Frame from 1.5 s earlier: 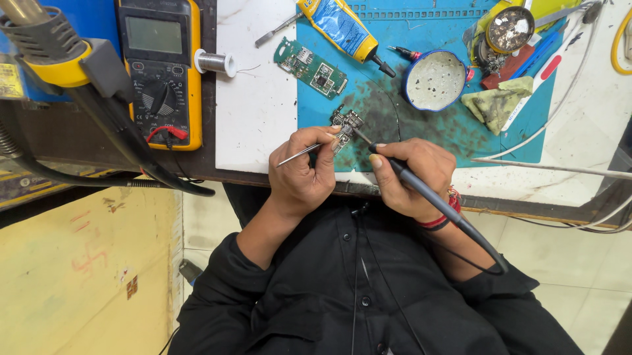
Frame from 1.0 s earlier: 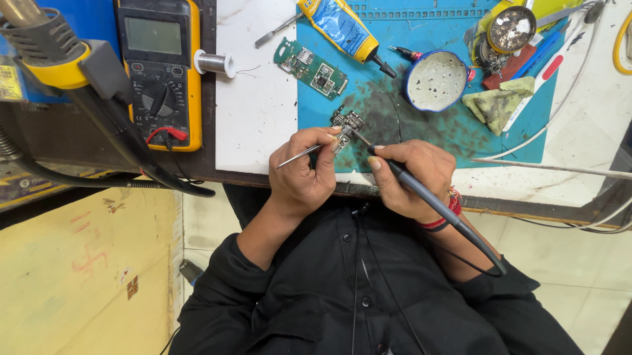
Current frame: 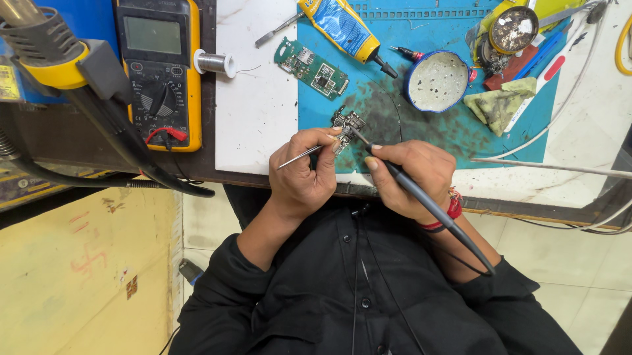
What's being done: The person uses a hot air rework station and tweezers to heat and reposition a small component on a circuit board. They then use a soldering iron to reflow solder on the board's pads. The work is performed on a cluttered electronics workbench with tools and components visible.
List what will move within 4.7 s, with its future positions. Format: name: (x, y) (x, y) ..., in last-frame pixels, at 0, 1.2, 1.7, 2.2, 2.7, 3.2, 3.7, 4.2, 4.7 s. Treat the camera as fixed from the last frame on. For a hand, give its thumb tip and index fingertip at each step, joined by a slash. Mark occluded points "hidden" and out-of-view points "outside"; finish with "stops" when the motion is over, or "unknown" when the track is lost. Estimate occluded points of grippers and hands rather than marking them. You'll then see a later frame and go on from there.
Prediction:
grey-handled soldering iron: (417, 191) (366, 175) (442, 180) (471, 175) (483, 174) (426, 199) (415, 194) stops
metal tweezers: (307, 151) (260, 151) (309, 154) (396, 111) (366, 116) (306, 159) stops
black circuit board with silver shield: (345, 128) (332, 132) (344, 125) stops
left hand: (336, 139)/(326, 137) (284, 145)/(269, 138) (339, 146)/(333, 130) (419, 104)/(421, 88) (389, 113)/(389, 103) (332, 148)/(327, 144) stops
right hand: (370, 158)/(379, 150) (345, 149)/(344, 123) (413, 139)/(436, 122) (450, 137)/(473, 118) (467, 145)/(487, 121) (390, 165)/(401, 160) (375, 162)/(385, 158) stops

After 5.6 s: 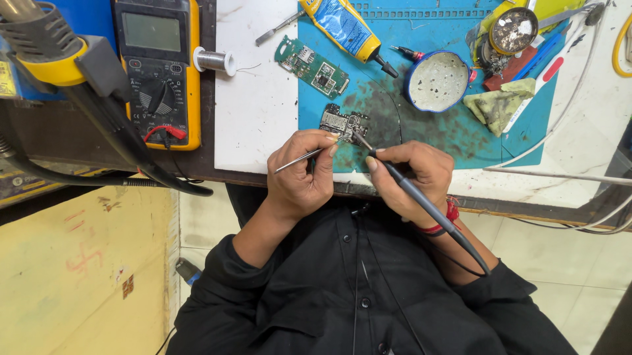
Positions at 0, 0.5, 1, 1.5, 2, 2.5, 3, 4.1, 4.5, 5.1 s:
grey-handled soldering iron: (412, 189) (413, 194) (412, 189) (411, 193) (409, 189) (411, 190) (419, 193) (415, 196) (405, 180) (371, 166)
right hand: (372, 160)/(381, 156) (372, 163)/(380, 158) (372, 160)/(381, 155) (370, 162)/(379, 155) (368, 161)/(377, 155) (372, 161)/(383, 153) (375, 160)/(382, 154) (370, 161)/(375, 154) (368, 151)/(379, 130) (361, 139)/(352, 113)

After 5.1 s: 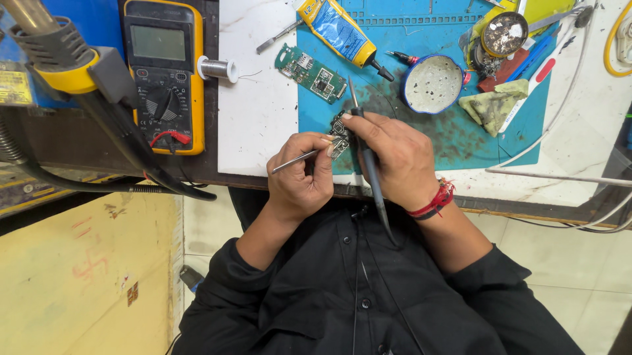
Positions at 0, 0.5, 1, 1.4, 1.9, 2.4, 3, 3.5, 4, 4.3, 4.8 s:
grey-handled soldering iron: (370, 168) (413, 161) (426, 170) (424, 172) (423, 175) (420, 177) (407, 192) (407, 191) (411, 187) (428, 171) (428, 167)
right hand: (360, 142)/(350, 116) (378, 132)/(389, 121) (377, 142)/(381, 140) (373, 141)/(379, 140) (373, 142)/(379, 141) (371, 144)/(379, 141) (365, 150)/(372, 147) (366, 150)/(372, 147) (367, 149)/(374, 146) (376, 139)/(382, 139) (384, 135)/(388, 127)

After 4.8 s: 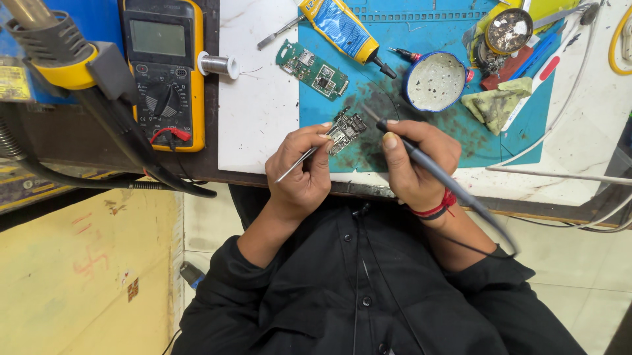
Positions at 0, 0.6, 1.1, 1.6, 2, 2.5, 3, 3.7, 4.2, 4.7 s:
grey-handled soldering iron: (431, 167) (384, 178) (428, 177) (422, 187) stops
right hand: (386, 134)/(390, 125) (354, 150)/(366, 122) (387, 144)/(396, 134) (378, 149)/(383, 148) stops

